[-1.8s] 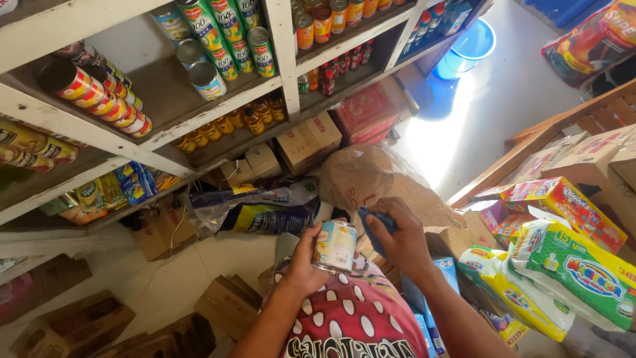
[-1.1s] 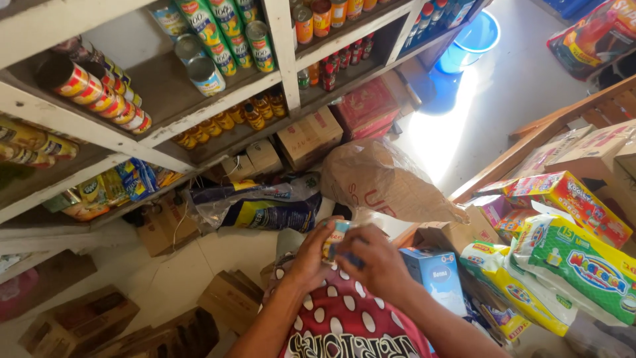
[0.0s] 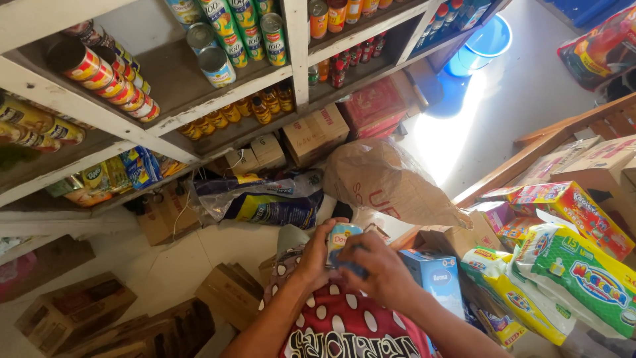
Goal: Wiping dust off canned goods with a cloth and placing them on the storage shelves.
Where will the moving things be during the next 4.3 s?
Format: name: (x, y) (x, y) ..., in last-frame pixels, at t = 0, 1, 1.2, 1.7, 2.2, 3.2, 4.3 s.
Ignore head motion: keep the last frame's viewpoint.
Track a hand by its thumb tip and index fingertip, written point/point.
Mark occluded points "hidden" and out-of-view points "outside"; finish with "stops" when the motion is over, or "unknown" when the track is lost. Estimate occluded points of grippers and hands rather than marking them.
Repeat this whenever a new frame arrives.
blue cloth: (348, 264) (339, 258) (359, 221) (355, 242) (361, 226) (370, 223) (372, 216)
right hand: (342, 274)/(341, 263) (331, 269)/(334, 262) (350, 219)/(353, 213) (346, 251)/(348, 240) (352, 230)/(359, 218) (362, 223)/(366, 213) (361, 216)/(364, 210)

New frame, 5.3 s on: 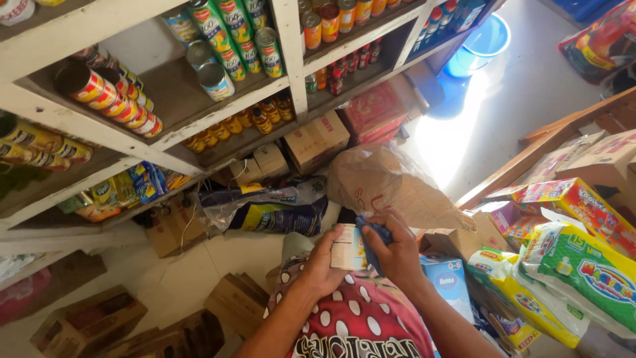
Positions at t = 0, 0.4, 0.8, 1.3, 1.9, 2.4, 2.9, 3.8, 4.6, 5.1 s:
light blue and yellow milk can: (348, 248) (340, 243) (339, 242) (339, 237) (356, 241) (359, 245) (359, 251) (356, 249) (350, 244) (357, 242)
blue cloth: (374, 242) (364, 239) (364, 260) (362, 258) (382, 236) (378, 257) (380, 249) (376, 249) (370, 241) (366, 240)
left hand: (339, 229)/(353, 230) (329, 223)/(347, 225) (333, 230)/(343, 231) (322, 226)/(332, 220) (363, 265)/(353, 219) (362, 266)/(360, 223) (369, 274)/(366, 229) (367, 269)/(363, 227) (359, 262)/(351, 220) (365, 264)/(355, 221)
right hand: (365, 232)/(367, 223) (355, 237)/(360, 228) (353, 260)/(355, 250) (354, 251)/(356, 240) (379, 241)/(377, 214) (379, 265)/(375, 258) (373, 259)/(371, 252) (369, 248)/(364, 240) (367, 248)/(366, 224) (374, 242)/(374, 231)

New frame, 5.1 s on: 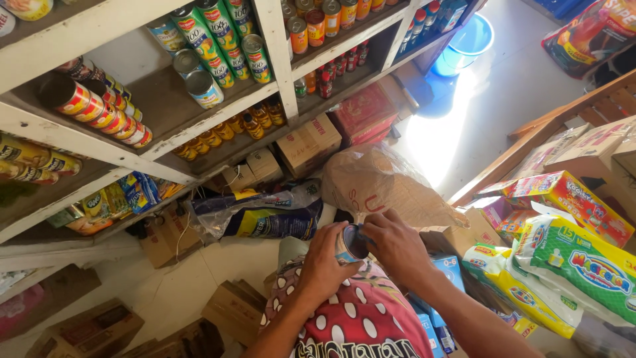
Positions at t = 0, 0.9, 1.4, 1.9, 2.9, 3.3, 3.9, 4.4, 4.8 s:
light blue and yellow milk can: (349, 245) (354, 245) (339, 235) (325, 231) (322, 229) (329, 236) (327, 252) (247, 194) (190, 140)
blue cloth: (358, 242) (362, 239) (373, 219) (351, 236) (356, 245) (387, 209) (350, 233) (348, 265) (350, 263)
left hand: (358, 266)/(346, 223) (362, 266)/(350, 222) (353, 257)/(331, 217) (311, 225)/(324, 226) (311, 228)/(322, 221) (327, 235)/(324, 218) (321, 231)/(327, 219) (266, 205)/(253, 184) (231, 167)/(214, 153)
right hand: (366, 244)/(365, 233) (364, 237)/(363, 226) (371, 226)/(365, 213) (343, 233)/(351, 230) (349, 249)/(351, 240) (385, 204)/(395, 191) (346, 237)/(342, 216) (341, 253)/(336, 252) (343, 251)/(342, 256)

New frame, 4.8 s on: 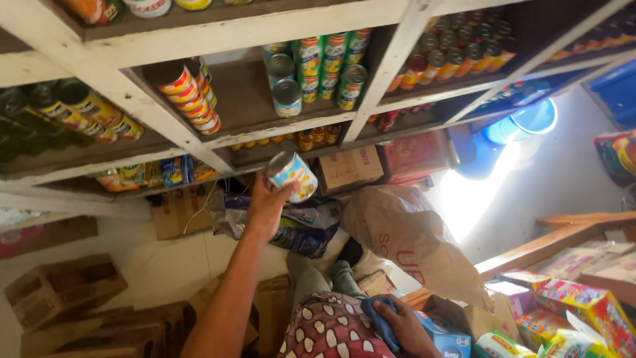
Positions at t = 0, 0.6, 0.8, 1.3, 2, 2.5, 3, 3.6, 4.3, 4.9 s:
light blue and yellow milk can: (292, 177) (270, 53) (269, 59) (271, 57) (266, 62) (278, 55) stops
blue cloth: (382, 317) (385, 290) (389, 293) (393, 291) (391, 289) (391, 295) (393, 312) (470, 291) hidden hidden
tan woven sack: (405, 242) (405, 242) (405, 242) (405, 242) (405, 242) (405, 242) (405, 242) (405, 242) (402, 194) (416, 152)
left hand: (294, 188)/(278, 165) (274, 71)/(264, 55) (272, 76)/(269, 61) (273, 72)/(270, 64) (273, 79)/(269, 70) (339, 220)/(338, 210) (394, 303)/(389, 285) (352, 279)/(346, 266) (401, 277)/(397, 275) (428, 279)/(408, 313)
right hand: (378, 303)/(373, 306) (385, 274)/(381, 277) (387, 273)/(382, 278) (393, 271)/(386, 283) (393, 268)/(386, 280) (393, 274)/(385, 283) (400, 295)/(388, 293) (468, 272)/(472, 261) (451, 223)/(450, 219) (437, 133)/(453, 119)

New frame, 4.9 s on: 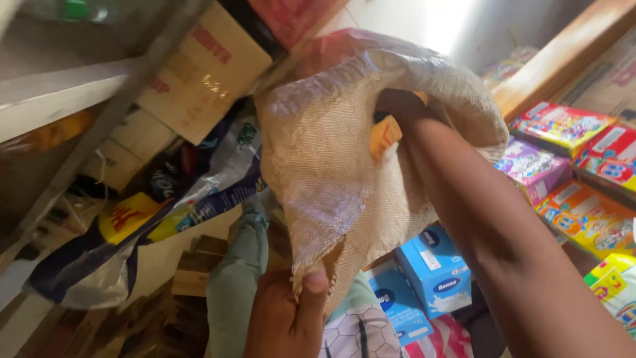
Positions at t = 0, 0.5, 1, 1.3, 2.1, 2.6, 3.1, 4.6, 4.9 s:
blue cloth: hidden hidden hidden (361, 298) (356, 317) (358, 300) (348, 333) (344, 329) (339, 347)
tan woven sack: (358, 159) (334, 156) (345, 215) (340, 253) outside stops
light blue and yellow milk can: hidden hidden hidden (334, 298) (321, 334) (320, 329) (337, 352) (328, 340) (331, 339)
right hand: (377, 138)/(390, 123) (360, 141)/(371, 131) (344, 221)/(352, 212) (350, 318)/(347, 266) (370, 317)/(366, 292) (347, 311)/(356, 294) (334, 341)/(341, 323) (331, 349)/(339, 321) outside/(331, 345)

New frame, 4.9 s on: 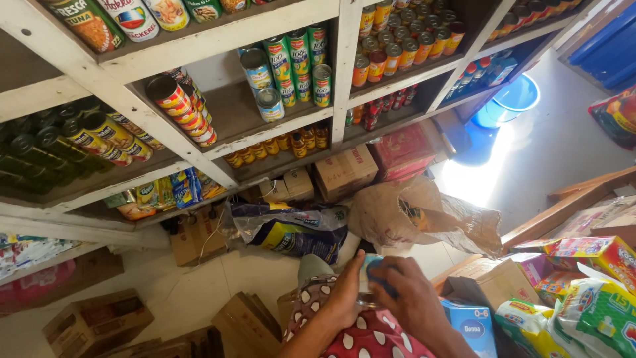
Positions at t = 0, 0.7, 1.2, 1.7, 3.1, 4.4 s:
blue cloth: (380, 275) (382, 268) (408, 254) (389, 260) (380, 295) (370, 288)
light blue and yellow milk can: (369, 277) (372, 284) (370, 273) (369, 275) (363, 272) (363, 266)
left hand: (358, 251)/(376, 262) (361, 253)/(380, 265) (353, 247)/(373, 256) (352, 249)/(373, 259) (339, 245)/(364, 252) (339, 248)/(363, 253)
right hand: (370, 288)/(372, 274) (372, 284)/(376, 280) (403, 256)/(406, 225) (383, 266)/(379, 252) (380, 304)/(374, 288) (367, 302)/(367, 283)

